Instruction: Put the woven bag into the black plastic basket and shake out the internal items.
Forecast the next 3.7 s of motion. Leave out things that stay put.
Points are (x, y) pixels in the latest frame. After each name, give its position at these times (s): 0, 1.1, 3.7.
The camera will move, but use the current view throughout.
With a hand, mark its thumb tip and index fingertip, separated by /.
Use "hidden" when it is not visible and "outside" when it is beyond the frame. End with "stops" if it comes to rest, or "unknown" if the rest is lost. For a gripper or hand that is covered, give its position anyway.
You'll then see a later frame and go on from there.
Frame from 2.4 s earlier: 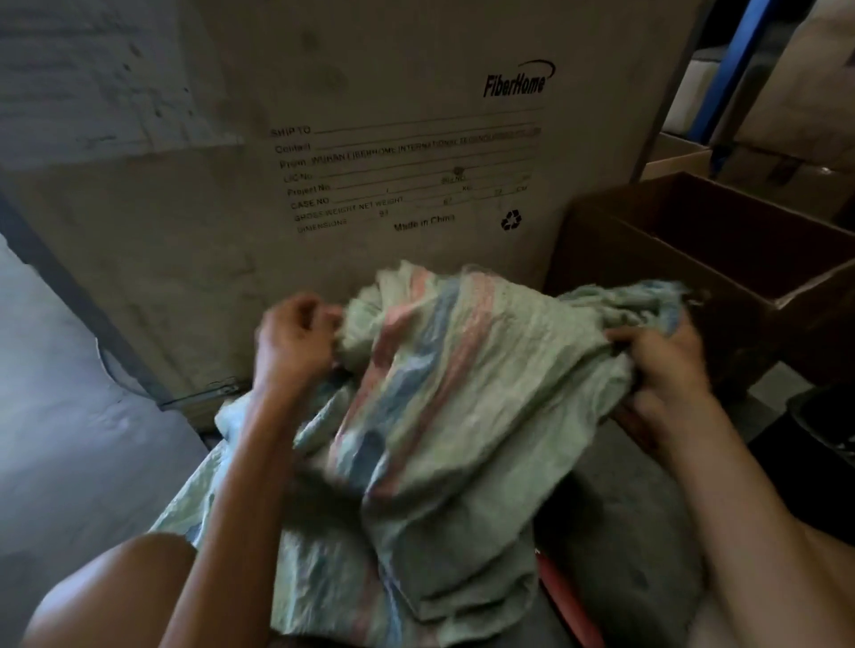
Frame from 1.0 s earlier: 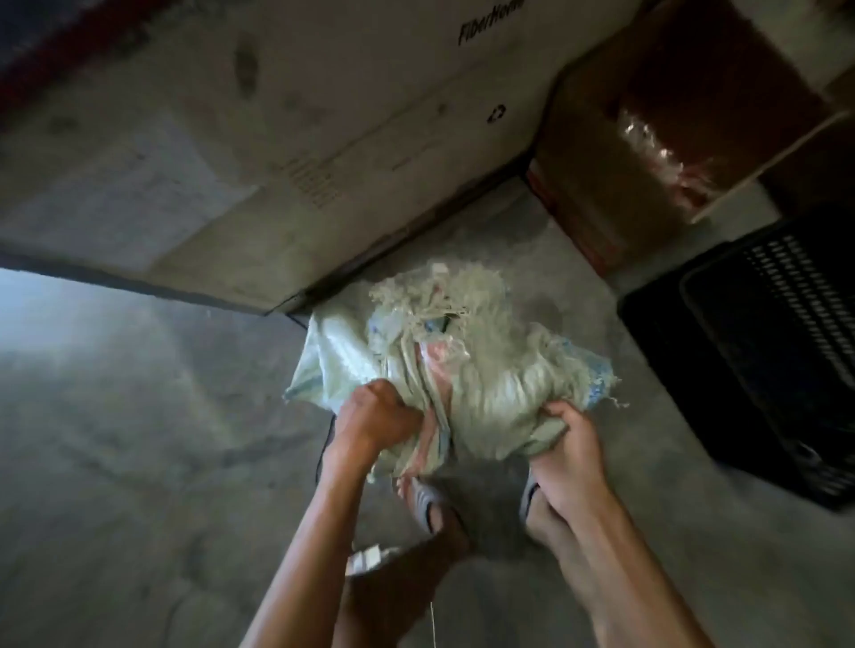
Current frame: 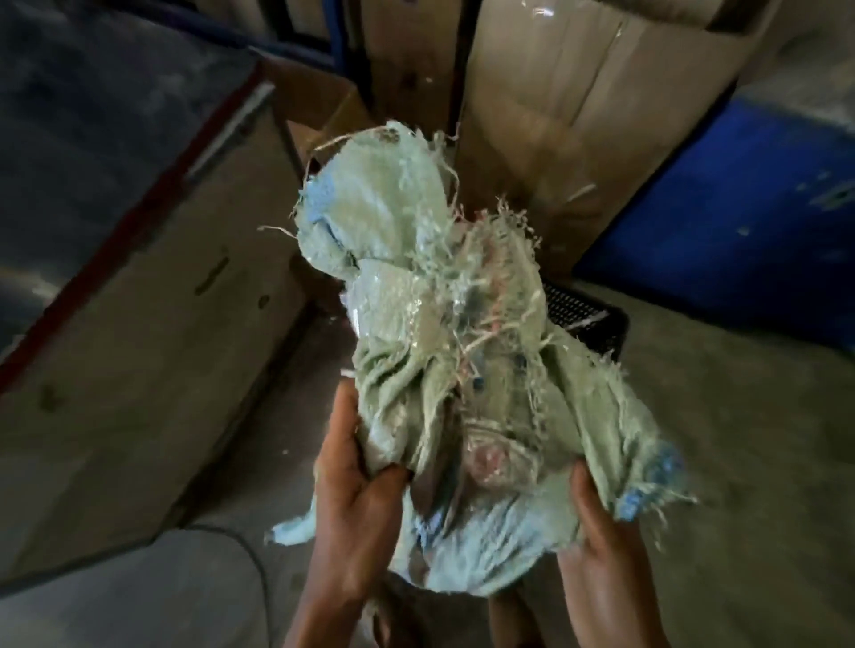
pale green striped woven bag: (461, 387) (570, 346) hidden
left hand: (395, 475)/(375, 359) (519, 288)/(509, 319) unknown
right hand: (667, 478)/(635, 443) (606, 326)/(614, 329) unknown

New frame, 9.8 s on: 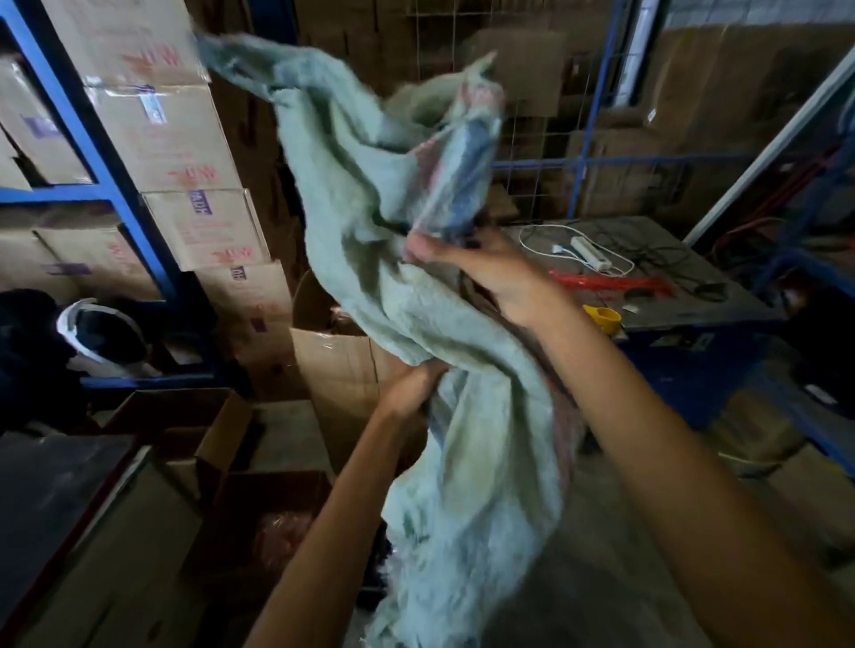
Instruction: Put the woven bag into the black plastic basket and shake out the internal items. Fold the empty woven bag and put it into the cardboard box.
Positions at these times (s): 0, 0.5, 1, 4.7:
pale green striped woven bag: (434, 341) (415, 363) (443, 344) (254, 504)
right hand: (404, 239)/(424, 228) (462, 432)/(468, 342) (501, 332)/(506, 309) (254, 521)/(280, 501)

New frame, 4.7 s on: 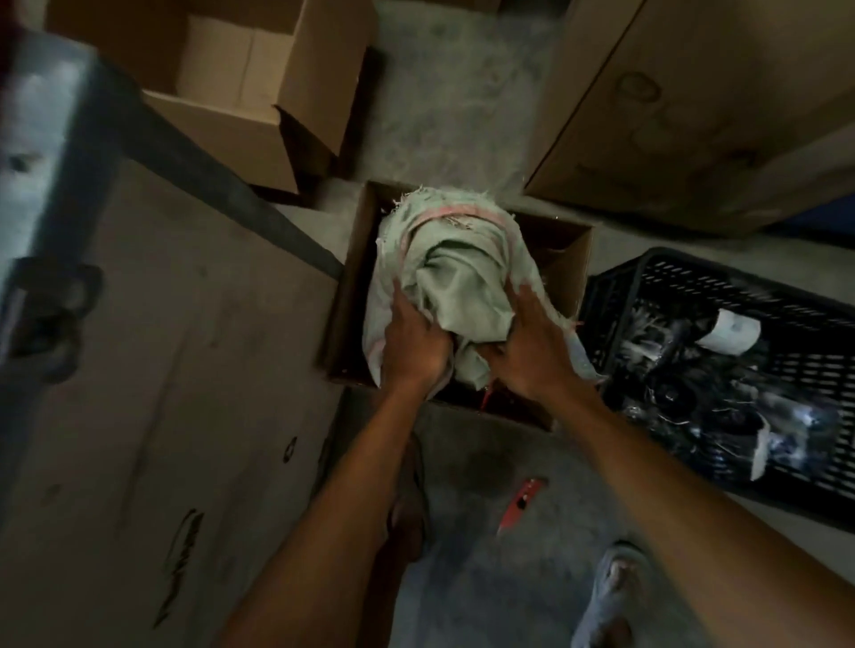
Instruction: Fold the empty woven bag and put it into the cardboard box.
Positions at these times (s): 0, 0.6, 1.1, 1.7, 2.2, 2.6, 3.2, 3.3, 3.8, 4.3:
pale green striped woven bag: (457, 287) (463, 308) stops
red utility knife: (520, 505) (520, 505) (520, 505) (520, 505) (509, 515) (534, 605) hidden hidden hidden outside
left hand: (445, 287)/(407, 276) (441, 391)/(410, 354) outside (503, 614)/(463, 601) (498, 594)/(458, 584) outside unknown
right hand: (466, 332)/(502, 281) (505, 397)/(519, 343) outside (543, 532)/(513, 507) (523, 507)/(518, 502) (558, 617)/(555, 599) unknown

